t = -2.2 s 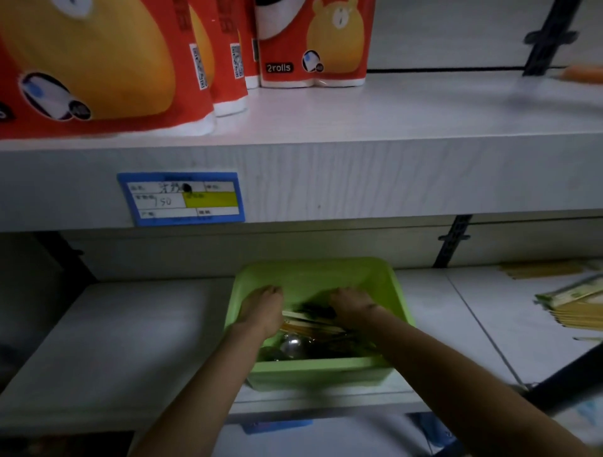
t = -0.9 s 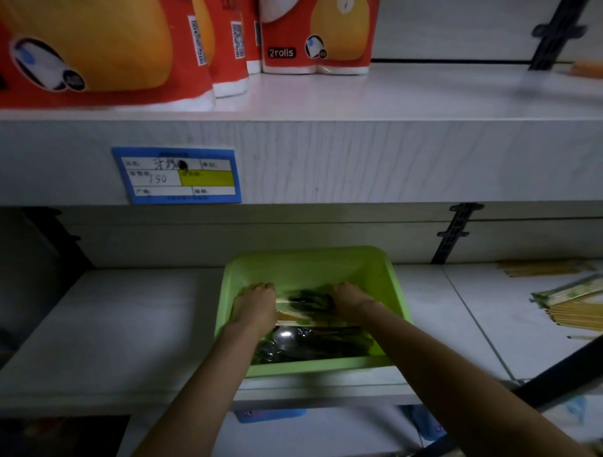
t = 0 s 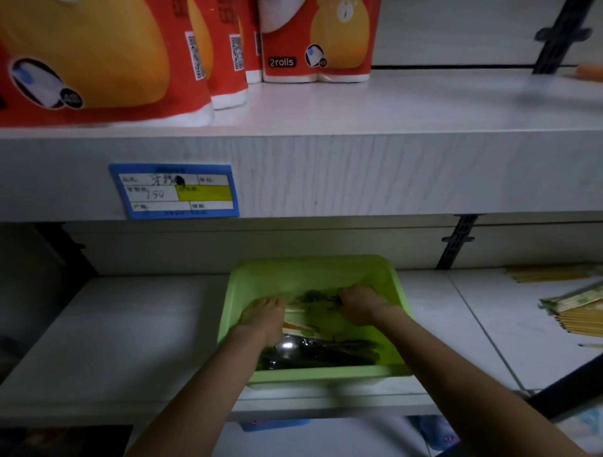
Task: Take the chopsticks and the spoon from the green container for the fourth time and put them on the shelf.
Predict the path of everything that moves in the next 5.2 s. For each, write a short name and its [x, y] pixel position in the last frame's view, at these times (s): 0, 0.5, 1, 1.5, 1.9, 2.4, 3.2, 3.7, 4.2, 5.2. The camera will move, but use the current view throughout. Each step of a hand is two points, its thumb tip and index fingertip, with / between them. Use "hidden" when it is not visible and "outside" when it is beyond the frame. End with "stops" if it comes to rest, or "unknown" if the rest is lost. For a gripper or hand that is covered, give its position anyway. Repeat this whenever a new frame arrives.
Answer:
bunch of wrapped chopsticks: [301, 328] [318, 338] [310, 337] [307, 310] [314, 281] [400, 303] outside outside outside [572, 314]
small bunch of wrapped metal spoons: [322, 301] [326, 293] [326, 291] [327, 284] [357, 259] [505, 320] outside outside outside outside
left hand: [277, 325]/[282, 290] [295, 329]/[291, 313] [294, 340]/[296, 330] [296, 309]/[295, 297] [302, 286]/[293, 281] [364, 312]/[353, 310] outside outside outside outside
right hand: [335, 299]/[342, 300] [336, 301]/[338, 306] [334, 298]/[334, 304] [326, 300]/[345, 299] [355, 268]/[372, 281] [496, 338]/[504, 359] outside outside outside outside

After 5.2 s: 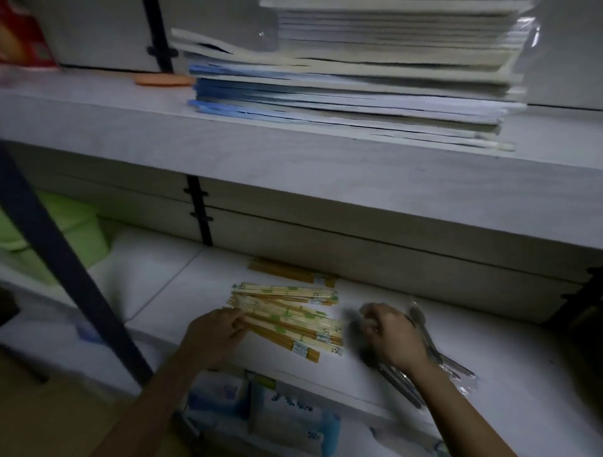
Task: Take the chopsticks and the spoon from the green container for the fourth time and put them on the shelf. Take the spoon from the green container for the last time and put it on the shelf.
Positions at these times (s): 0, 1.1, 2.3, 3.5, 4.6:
bunch of wrapped metal spoons: [28, 244] [28, 244] [28, 244] [17, 251] [32, 202]
bunch of large wrapped metal spoons: hidden hidden outside outside [8, 243]
left hand: [248, 319]/[247, 312] outside [24, 219]/[46, 217] [20, 225]/[40, 220] [26, 258]/[57, 235]
right hand: [362, 320]/[359, 314] outside [56, 226]/[65, 224] [12, 257]/[36, 248] [23, 213]/[36, 212]

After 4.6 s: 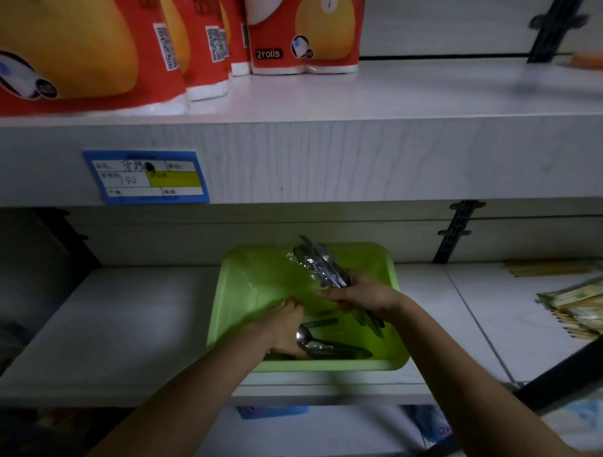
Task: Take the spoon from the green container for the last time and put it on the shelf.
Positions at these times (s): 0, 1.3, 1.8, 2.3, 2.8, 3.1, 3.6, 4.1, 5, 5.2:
bunch of wrapped metal spoons: [330, 276] [334, 268] [329, 241] [423, 255] outside hidden outside outside outside outside
bunch of large wrapped metal spoons: [316, 344] [286, 319] [272, 279] [316, 277] [558, 443] outside outside outside outside outside
left hand: [308, 354]/[300, 307] [298, 329]/[302, 320] [301, 275]/[296, 271] [343, 285]/[337, 274] [540, 430]/[555, 417] outside outside outside outside outside
right hand: [316, 294]/[323, 287] [317, 287]/[326, 285] [320, 258]/[322, 240] [404, 274]/[407, 257] outside outside outside outside outside outside

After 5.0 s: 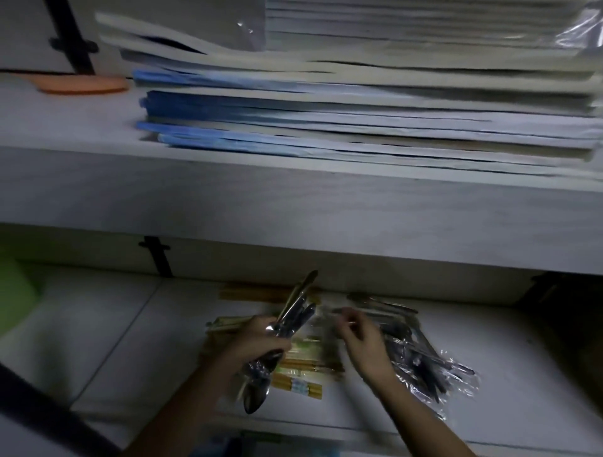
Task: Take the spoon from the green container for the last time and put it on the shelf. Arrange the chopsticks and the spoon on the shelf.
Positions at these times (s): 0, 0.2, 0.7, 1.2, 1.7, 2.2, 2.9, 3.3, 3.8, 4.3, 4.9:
bunch of wrapped chopsticks: [292, 349] [292, 349] [292, 349] [292, 349] [292, 349] [292, 349] [292, 349] [292, 349] [292, 349] [292, 349] [258, 346]
bunch of large wrapped metal spoons: [278, 341] [284, 348] [298, 366] [322, 365] [415, 371] [402, 377] [408, 377] stops
wrapped pair of chopsticks: hidden hidden hidden hidden hidden hidden [271, 368] [264, 369] [238, 338] [164, 349] [173, 326]
left hand: [290, 348]/[294, 337] [301, 352]/[306, 339] [302, 338]/[312, 338] [285, 324]/[290, 332] [274, 338]/[279, 333] [264, 370]/[269, 343] [233, 378]/[240, 372] [229, 379]/[235, 366] [241, 361]/[237, 385] [179, 351]/[182, 357] [172, 339]/[174, 324]
right hand: [333, 319]/[332, 316] [294, 322]/[278, 334] [307, 328]/[293, 333] [330, 340]/[320, 341] [422, 354]/[406, 345] [426, 357]/[410, 347] [323, 371]/[316, 368] [300, 365]/[303, 355] [268, 358]/[272, 362] [249, 345]/[247, 339] [263, 345]/[263, 330]

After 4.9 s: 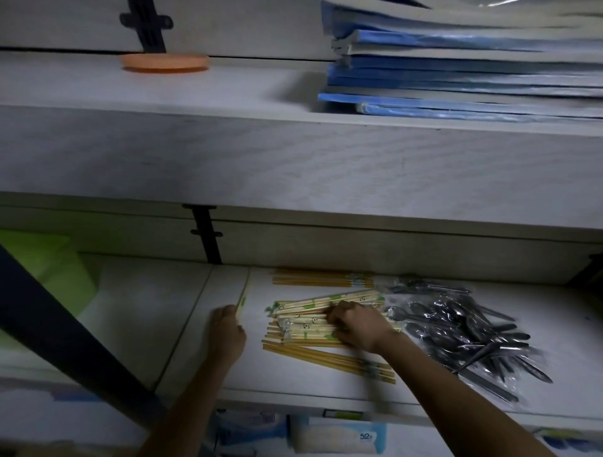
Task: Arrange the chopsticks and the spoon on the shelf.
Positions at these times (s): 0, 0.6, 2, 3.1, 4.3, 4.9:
bunch of wrapped chopsticks: [316, 329] [317, 327] [432, 301] [444, 311] [224, 316] [260, 299]
wrapped chopsticks with green print: hidden hidden hidden hidden [329, 309] [316, 307]
left hand: [238, 324]/[236, 310] [245, 323]/[240, 306] [334, 316]/[336, 304] [338, 330]/[334, 320] [213, 317]/[209, 302] [264, 305]/[268, 299]
right hand: [331, 328]/[327, 314] [334, 333]/[333, 319] [419, 319]/[413, 320] [427, 332]/[419, 334] [237, 313]/[242, 306] [344, 306]/[337, 299]

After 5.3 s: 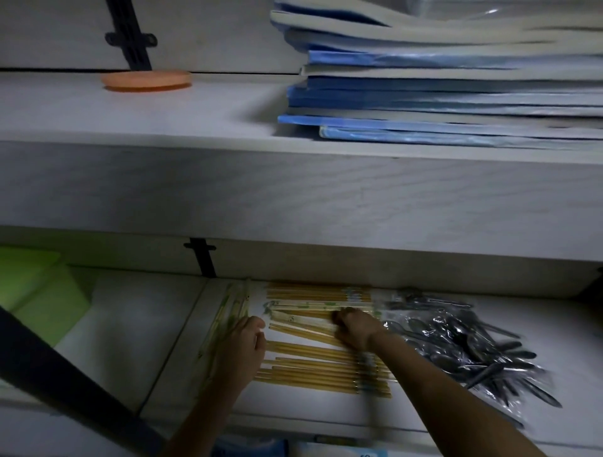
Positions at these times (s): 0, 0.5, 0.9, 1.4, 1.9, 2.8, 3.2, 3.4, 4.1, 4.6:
bunch of wrapped chopsticks: [231, 316] [231, 316] [231, 316] [231, 316] [231, 316] [190, 342] [193, 336] [194, 333] [188, 327] [218, 381]
wrapped chopsticks with green print: [316, 322] [360, 290] [407, 311] [419, 319] [358, 339] hidden hidden hidden hidden hidden
wrapped chopsticks with green print: [316, 305] [316, 305] [327, 306] [328, 298] [242, 308] hidden hidden hidden hidden hidden
left hand: [260, 325]/[265, 318] [282, 311]/[287, 300] [310, 308]/[314, 293] [312, 300]/[313, 297] [235, 318]/[237, 313] [209, 323]/[195, 327] [237, 318]/[213, 320] [240, 321]/[220, 323] [242, 333]/[234, 325] [293, 371]/[305, 341]
right hand: [335, 328]/[332, 315] [372, 299]/[371, 298] [425, 339]/[420, 342] [437, 352]/[433, 357] [355, 354]/[345, 348] [230, 343]/[233, 334] [233, 339]/[229, 331] [231, 336]/[241, 319] [227, 335]/[231, 313] [273, 341]/[276, 317]

